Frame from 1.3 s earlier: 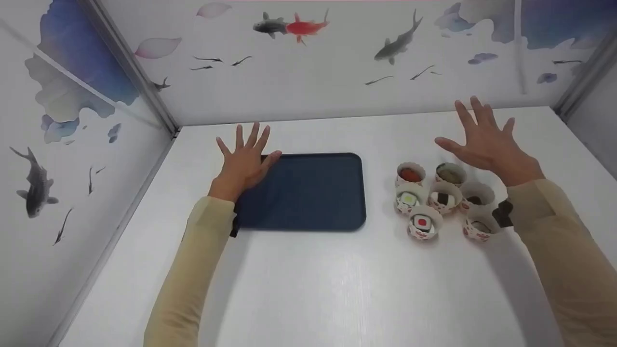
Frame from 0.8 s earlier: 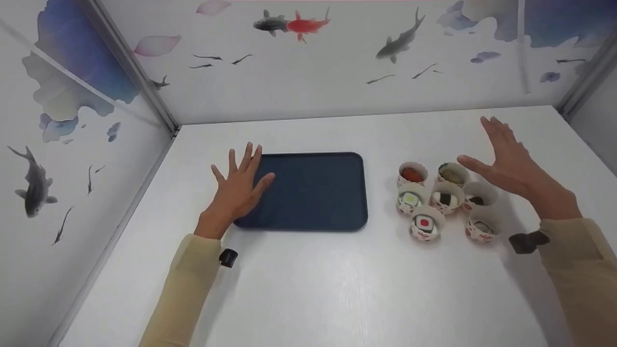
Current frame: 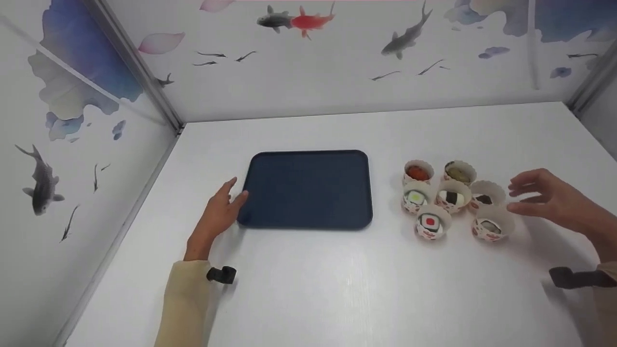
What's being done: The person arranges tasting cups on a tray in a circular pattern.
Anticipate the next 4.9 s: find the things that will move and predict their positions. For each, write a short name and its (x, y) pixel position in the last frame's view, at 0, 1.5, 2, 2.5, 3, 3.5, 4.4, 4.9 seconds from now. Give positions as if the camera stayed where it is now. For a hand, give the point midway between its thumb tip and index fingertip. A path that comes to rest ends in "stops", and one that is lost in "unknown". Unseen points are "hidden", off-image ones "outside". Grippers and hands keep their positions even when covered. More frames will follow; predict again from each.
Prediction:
paper cup with pale sushi roll: (492, 226) (492, 225) (498, 223) (493, 215) (487, 212) (471, 203) (441, 186) (419, 179)
left hand: (246, 186) (243, 204) stops
right hand: (508, 197) (492, 220) (492, 218) (487, 211) (480, 207) (464, 202) (441, 184) (419, 179)

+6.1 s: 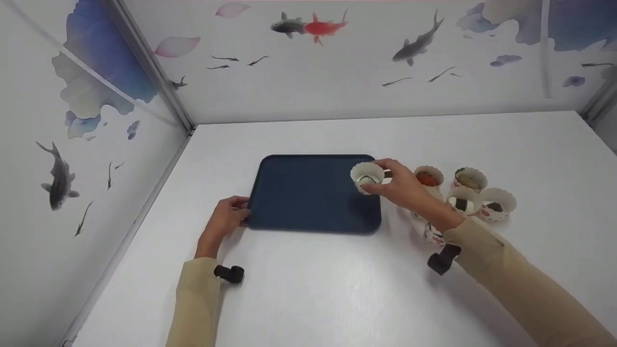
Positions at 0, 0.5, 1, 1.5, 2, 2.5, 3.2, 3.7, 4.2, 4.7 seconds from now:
paper cup with pale sushi roll: (367, 178) (344, 177) (326, 177) (314, 171) (316, 166) stops
right hand: (372, 177) (348, 176) (331, 176) (319, 170) (320, 166) (320, 163) (323, 162) (336, 154) (358, 149) (373, 158)

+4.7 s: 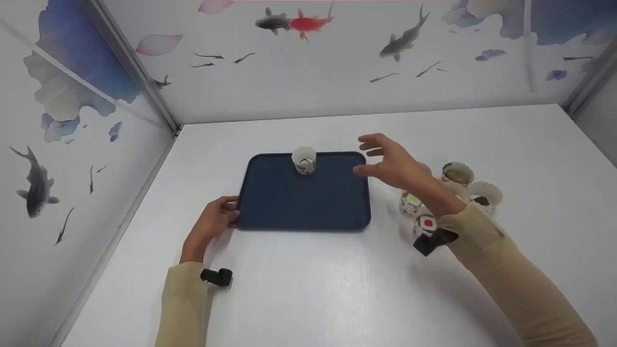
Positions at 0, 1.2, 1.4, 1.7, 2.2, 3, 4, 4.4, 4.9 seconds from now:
paper cup with seaweed rice ball: (485, 198) (485, 198) (485, 198) (485, 198) (485, 198) (484, 198) (487, 193) (489, 187) (488, 180)
right hand: (362, 155) (460, 174) (471, 174) (479, 178) (481, 187) (483, 195) (481, 195) (484, 188) (487, 178)

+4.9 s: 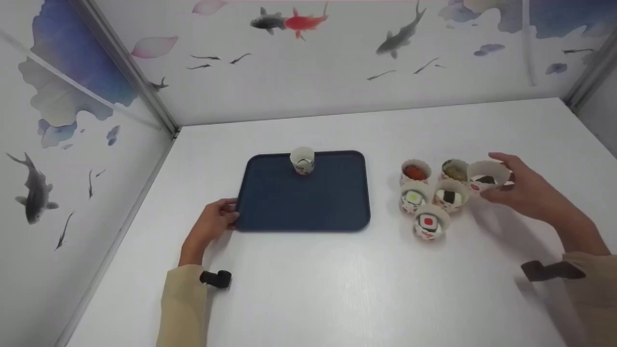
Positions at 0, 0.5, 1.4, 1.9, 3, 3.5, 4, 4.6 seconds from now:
paper cup with seaweed rice ball: (487, 177) (480, 170) (450, 156) (420, 160) (362, 169) (338, 171) (328, 176) (321, 173)
right hand: (487, 175) (478, 172) (451, 158) (420, 161) (366, 172) (343, 173) (333, 177) (327, 176)

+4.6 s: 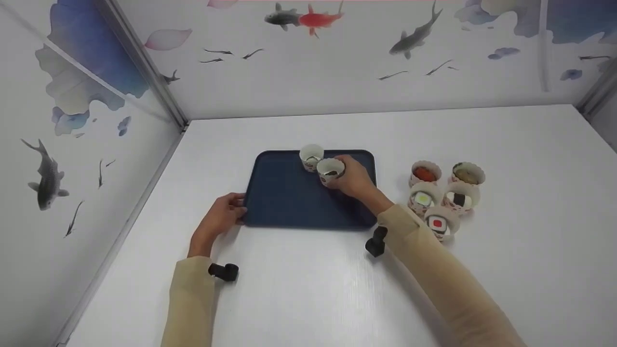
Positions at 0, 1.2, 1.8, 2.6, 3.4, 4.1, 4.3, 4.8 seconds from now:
right hand: (336, 174) (336, 161) (350, 149) (397, 150) (440, 156) (489, 154) (485, 157) (478, 169)

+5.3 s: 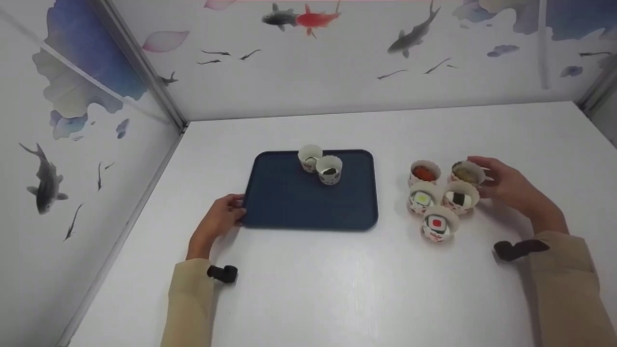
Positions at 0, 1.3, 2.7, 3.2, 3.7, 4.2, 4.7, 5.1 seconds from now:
paper cup with yellow-green food: (468, 174) (477, 158) (424, 159) (400, 168) (367, 178) (347, 188) (337, 194) (332, 193)
right hand: (472, 176) (474, 156) (425, 160) (402, 170) (371, 180) (351, 189) (340, 194) (335, 194)

